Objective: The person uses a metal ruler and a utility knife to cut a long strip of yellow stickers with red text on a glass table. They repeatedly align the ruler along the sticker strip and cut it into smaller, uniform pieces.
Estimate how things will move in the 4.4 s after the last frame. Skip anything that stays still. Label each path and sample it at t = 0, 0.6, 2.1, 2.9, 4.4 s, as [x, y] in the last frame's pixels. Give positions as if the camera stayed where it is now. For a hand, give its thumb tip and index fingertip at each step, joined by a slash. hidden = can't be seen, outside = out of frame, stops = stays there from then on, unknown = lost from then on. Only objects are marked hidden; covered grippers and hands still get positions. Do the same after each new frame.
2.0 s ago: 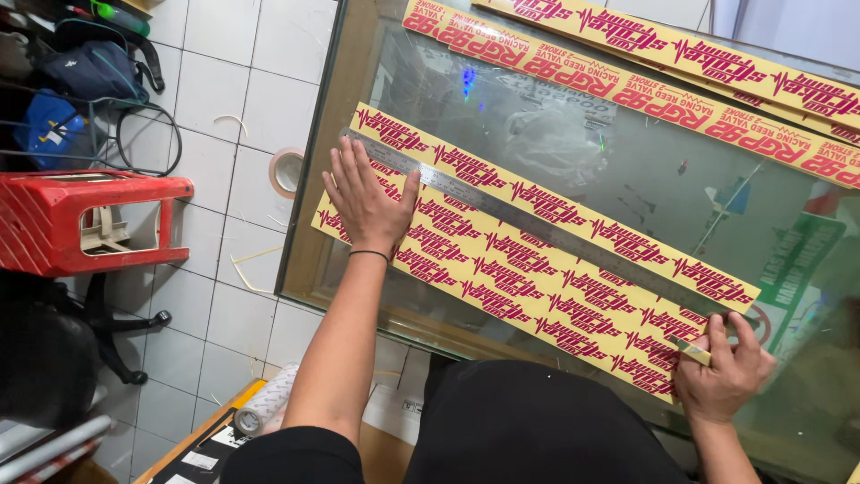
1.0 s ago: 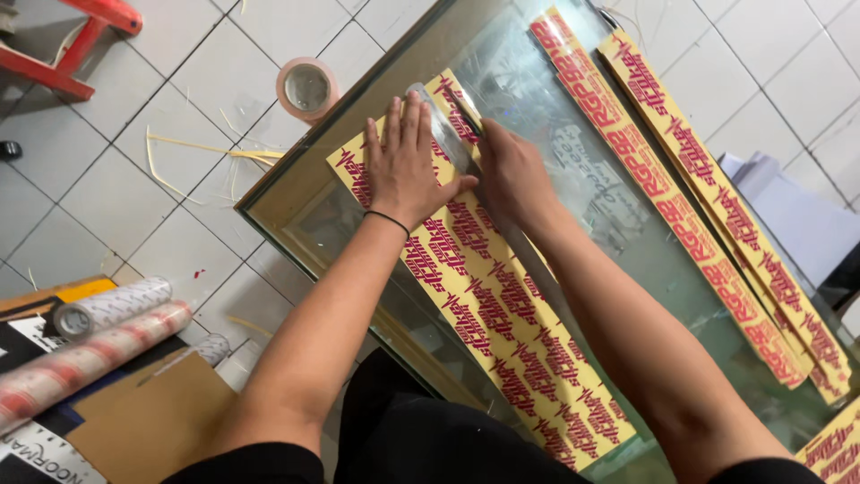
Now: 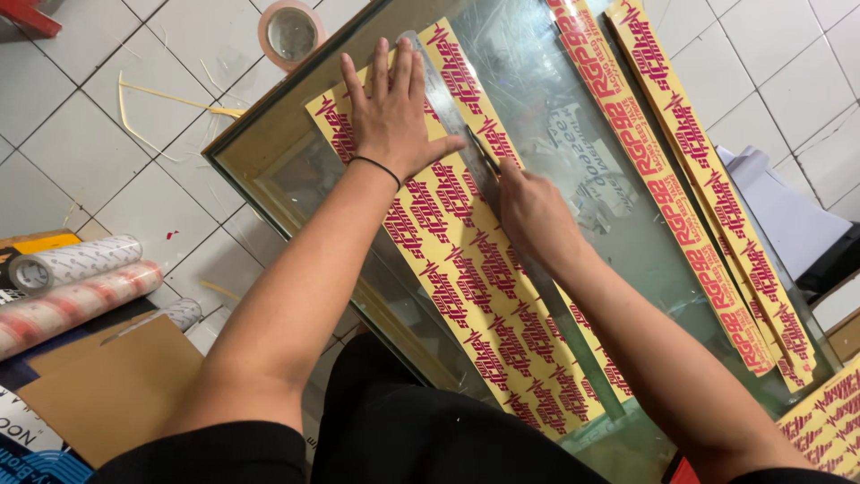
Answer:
metal ruler: [508, 222] [526, 257] [531, 258] [547, 294] [546, 286]
utility knife: [486, 155] [501, 161] [536, 247] [558, 276] [560, 280]
left hand: [468, 138]/[418, 48] [519, 228]/[468, 158] [528, 241]/[470, 160] [585, 349]/[532, 267] [585, 356]/[531, 265]
right hand: [498, 180]/[502, 186] [539, 178]/[538, 190] [547, 265]/[550, 273] [587, 302]/[579, 300] [586, 305]/[576, 300]

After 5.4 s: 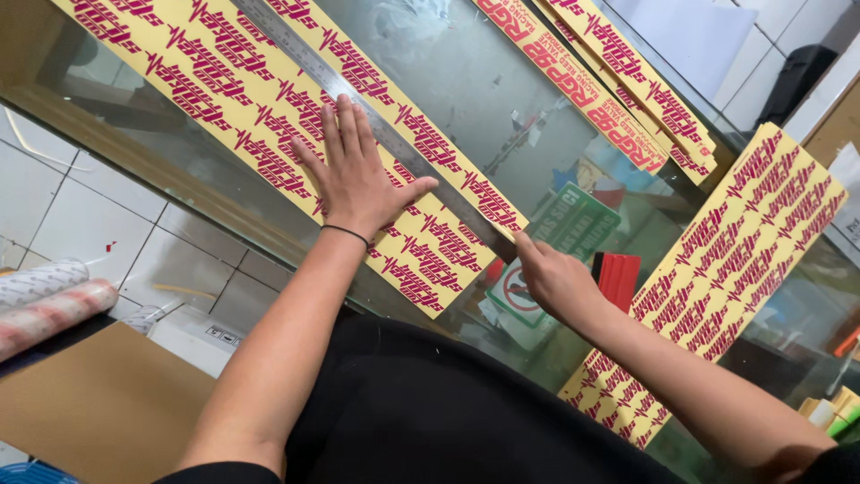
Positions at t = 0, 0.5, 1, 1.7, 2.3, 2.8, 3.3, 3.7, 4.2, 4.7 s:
metal ruler: [374, 125] [355, 110] [310, 85] [299, 55] [317, 69] [317, 69] [317, 69] [336, 99] [341, 139] [340, 125]
utility knife: [508, 234] [547, 266] [428, 117] [400, 69] [546, 31] [547, 47] [462, 149] [469, 294] [468, 301] [466, 300]
yellow sticker sheet with red text: [316, 132] [316, 132] [316, 132] [265, 91] [289, 110] [289, 110] [289, 110] [309, 127] [320, 124] [320, 124]
yellow sticker strip with red text: hidden [369, 84] [346, 56] outside outside outside [437, 22] stops
left hand: [434, 185]/[358, 107] [429, 175]/[361, 111] [403, 157]/[364, 124] [382, 139]/[357, 100] outside outside outside [233, 17]/outside outside [206, 4]/outside
right hand: [525, 264]/[514, 238] [567, 287]/[561, 271] [422, 142]/[447, 106] [399, 86]/[403, 57] [526, 50]/[553, 20] [532, 67]/[556, 34] [447, 150]/[468, 111] [485, 269]/[491, 250] [492, 275]/[488, 264] [481, 278]/[491, 261]

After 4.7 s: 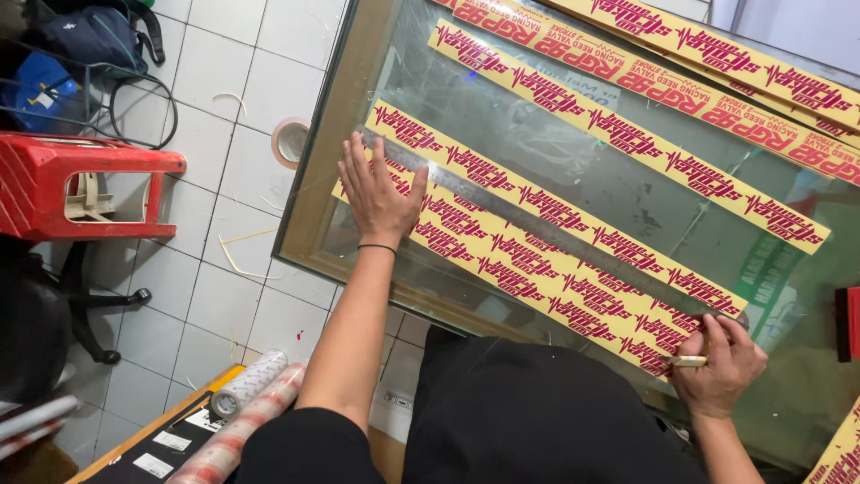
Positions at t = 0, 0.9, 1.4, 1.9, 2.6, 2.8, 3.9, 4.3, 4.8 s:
right hand: [700, 336]/[704, 316] [717, 339]/[718, 324] [715, 340]/[714, 329] [713, 346]/[718, 327] [711, 348]/[716, 326] [710, 349]/[715, 326] [698, 347]/[708, 328] stops

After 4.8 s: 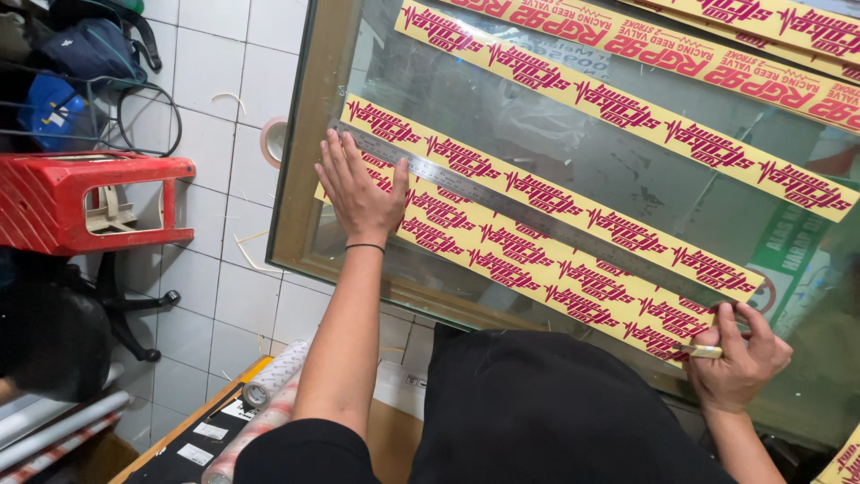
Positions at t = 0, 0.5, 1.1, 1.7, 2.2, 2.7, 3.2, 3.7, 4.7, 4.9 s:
metal ruler: [537, 221] [530, 215] [518, 209] [518, 210] [525, 215] [538, 218] [538, 219] [531, 216] [484, 198] [479, 196]
utility knife: [704, 351] [704, 350] [709, 353] [706, 351] [699, 346] [704, 352] [706, 352] [706, 351] [368, 120] [369, 124]
left hand: [402, 161]/[344, 132] [404, 162]/[348, 132] [403, 159]/[347, 132] [402, 158]/[344, 132] [395, 161]/[337, 132] [402, 160]/[344, 132] [406, 163]/[344, 132] [420, 168]/[344, 132] stops
right hand: [707, 330]/[718, 304] [721, 325]/[724, 305] [729, 330]/[732, 307] [727, 327]/[727, 305] [712, 318]/[717, 304] [719, 324]/[722, 309] [708, 331]/[723, 309] [712, 329]/[723, 306] [386, 130]/[404, 136] [388, 133]/[403, 138]

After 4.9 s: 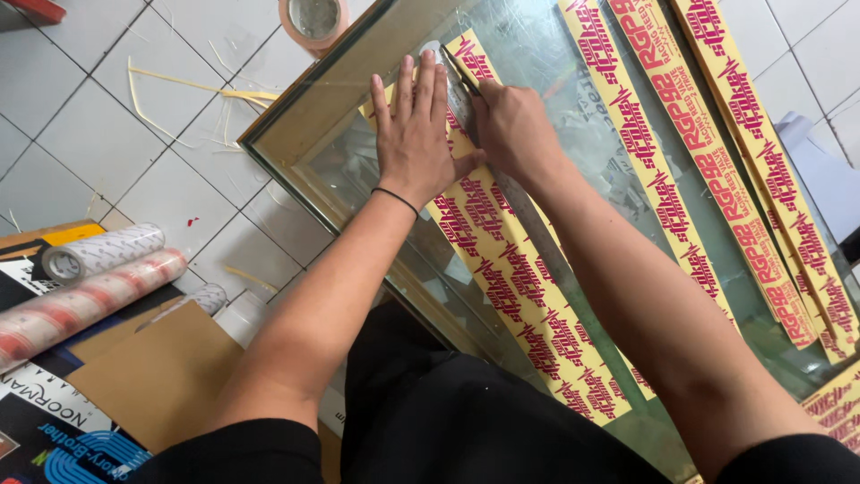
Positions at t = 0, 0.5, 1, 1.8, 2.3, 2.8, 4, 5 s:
metal ruler: [527, 218] [540, 229] [544, 241] [559, 269] [566, 273] [557, 268] [574, 285] [579, 289]
utility knife: [465, 75] [486, 115] [521, 173] [505, 146] [511, 156] [578, 272] [556, 215] [554, 214]
left hand: [488, 151]/[440, 63] [500, 152]/[441, 61] [503, 150]/[444, 65] [552, 252]/[490, 167] [565, 257]/[489, 166] [560, 254]/[490, 165] [589, 297]/[530, 209] [588, 291]/[529, 209]
right hand: [479, 99]/[488, 114] [496, 141]/[507, 154] [527, 197]/[539, 206] [540, 185]/[537, 179] [538, 183]/[537, 193] [585, 293]/[588, 307] [582, 237]/[581, 244] [581, 236]/[577, 240]

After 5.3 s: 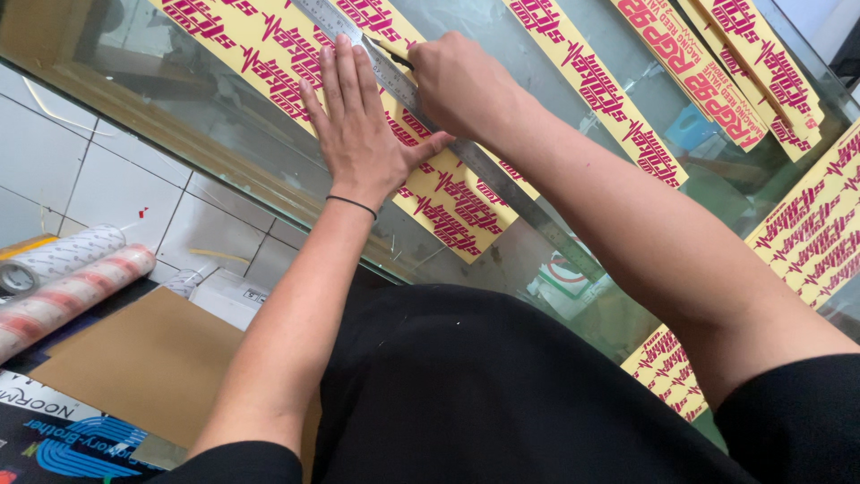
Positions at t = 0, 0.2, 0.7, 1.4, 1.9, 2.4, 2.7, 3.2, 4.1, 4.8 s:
metal ruler: [446, 136] [438, 136] [440, 128] [447, 138] [383, 108] [377, 121] [380, 126] [399, 143] [390, 132] [433, 159]
utility knife: [392, 51] [404, 72] [506, 172] [552, 218] [538, 173] [508, 136] [502, 136] [612, 103] [531, 86] [585, 254]
yellow sticker sheet with red text: [363, 87] [363, 87] [363, 87] [363, 87] [300, 99] [224, 33] outside outside outside [310, 95]
yellow sticker strip with red text: hidden hidden hidden [408, 56] [365, 41] outside outside outside outside outside
left hand: [455, 133]/[355, 47] [455, 137]/[357, 48] [456, 133]/[355, 43] [457, 134]/[351, 43] [435, 158]/[367, 80] [423, 156]/[371, 99] [420, 163]/[369, 101] [379, 89]/[340, 63] [386, 131]/[367, 73] [416, 151]/[387, 85]
right hand: [429, 74]/[431, 80] [438, 101]/[443, 105] [521, 191]/[532, 199] [568, 238]/[573, 244] [542, 196]/[552, 179] [487, 173]/[514, 143] [487, 177]/[512, 157] [605, 131]/[589, 121] [532, 109]/[497, 126] [546, 276]/[583, 252]

